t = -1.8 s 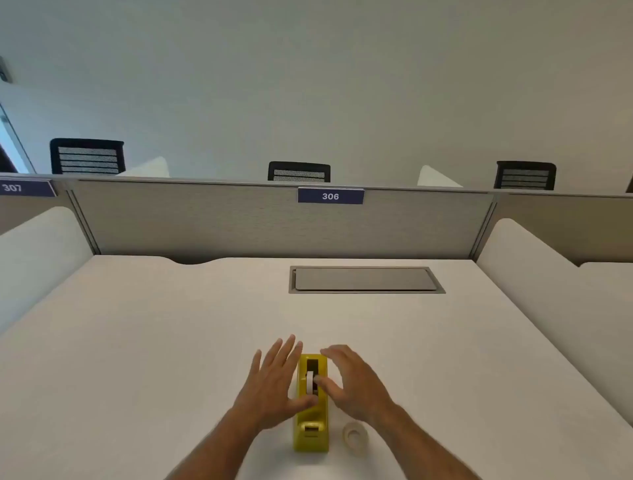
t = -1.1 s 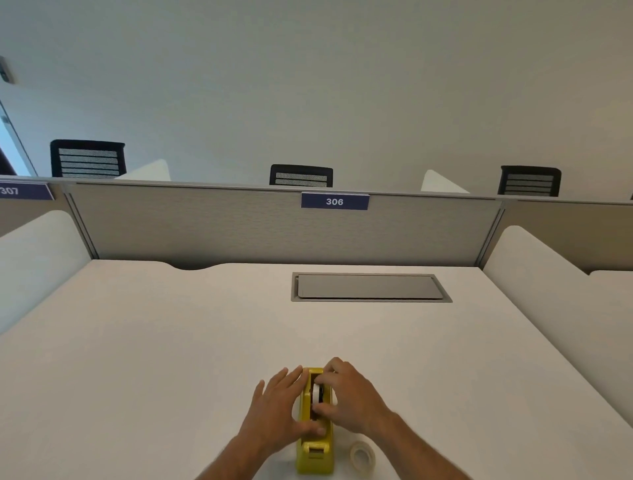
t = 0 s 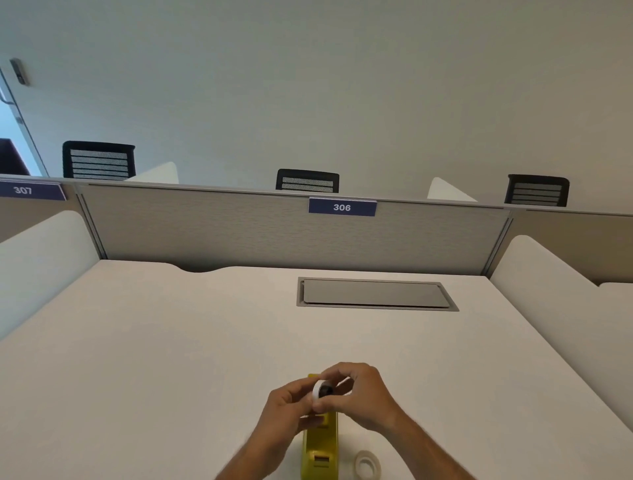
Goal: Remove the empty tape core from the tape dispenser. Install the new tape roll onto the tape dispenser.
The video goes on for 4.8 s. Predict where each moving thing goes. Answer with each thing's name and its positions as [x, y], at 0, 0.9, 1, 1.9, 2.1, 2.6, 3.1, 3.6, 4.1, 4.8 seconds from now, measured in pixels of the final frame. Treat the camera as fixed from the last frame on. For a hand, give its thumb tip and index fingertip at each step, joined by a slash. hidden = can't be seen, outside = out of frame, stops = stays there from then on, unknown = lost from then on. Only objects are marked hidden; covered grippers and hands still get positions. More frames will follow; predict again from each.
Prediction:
empty white tape core: [320, 391] [336, 388] [347, 387] [363, 426] stops
black dispenser spindle: [326, 391] [323, 389] [322, 388] [323, 400] [323, 401] [331, 400] [328, 403] [323, 405] [321, 402] [319, 398]
new clear tape roll: [367, 466] [367, 466] [367, 466] [367, 466] [365, 466] [344, 402] [336, 404] [328, 405] [327, 400] [325, 397]
left hand: [314, 396]/[328, 383] [321, 392]/[326, 381] [317, 392]/[321, 381] [316, 401]/[317, 389] [316, 401]/[316, 389] [326, 404]/[326, 390] [325, 408]/[331, 392] [322, 412]/[333, 398] [323, 426]/[312, 380] [329, 443]/[311, 374]
right hand: [312, 406]/[318, 384] [335, 386]/[339, 381] [344, 383]/[348, 381] [345, 460]/[359, 436] [344, 476]/[354, 442] [336, 427]/[343, 394] [329, 427]/[334, 395] [322, 431]/[325, 395] [319, 422]/[324, 388] [319, 416]/[321, 380]

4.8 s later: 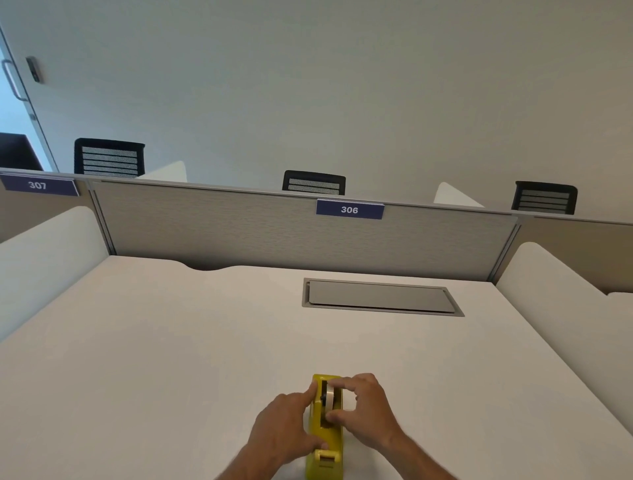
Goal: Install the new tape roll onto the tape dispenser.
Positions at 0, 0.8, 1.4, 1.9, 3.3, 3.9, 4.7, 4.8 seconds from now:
new clear tape roll: [330, 397] [329, 406] stops
left hand: [334, 443]/[317, 374] [335, 440]/[317, 373] [338, 430]/[327, 379] [334, 419]/[329, 385] [339, 419]/[330, 386] stops
right hand: [324, 416]/[327, 380] [320, 420]/[324, 380] [324, 412]/[321, 393] [326, 408]/[323, 403] [327, 398]/[322, 394] stops

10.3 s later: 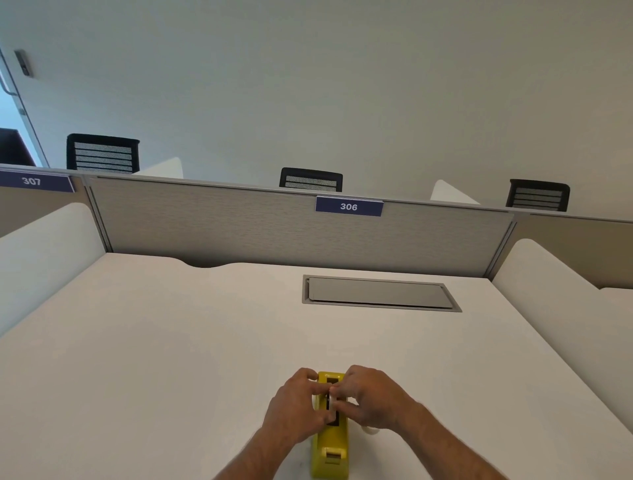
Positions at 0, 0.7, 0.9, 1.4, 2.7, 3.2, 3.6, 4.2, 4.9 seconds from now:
left hand: [339, 411]/[334, 380] [340, 412]/[335, 382] [339, 410]/[334, 382] [338, 411]/[336, 382] [330, 419]/[326, 373] stops
right hand: [331, 399]/[330, 395] [330, 401]/[331, 398] [330, 396]/[329, 398] [331, 388]/[330, 393] [332, 393]/[332, 395] [333, 412]/[335, 416] [332, 425]/[335, 430] [328, 452]/[332, 453] [333, 455]/[338, 455]

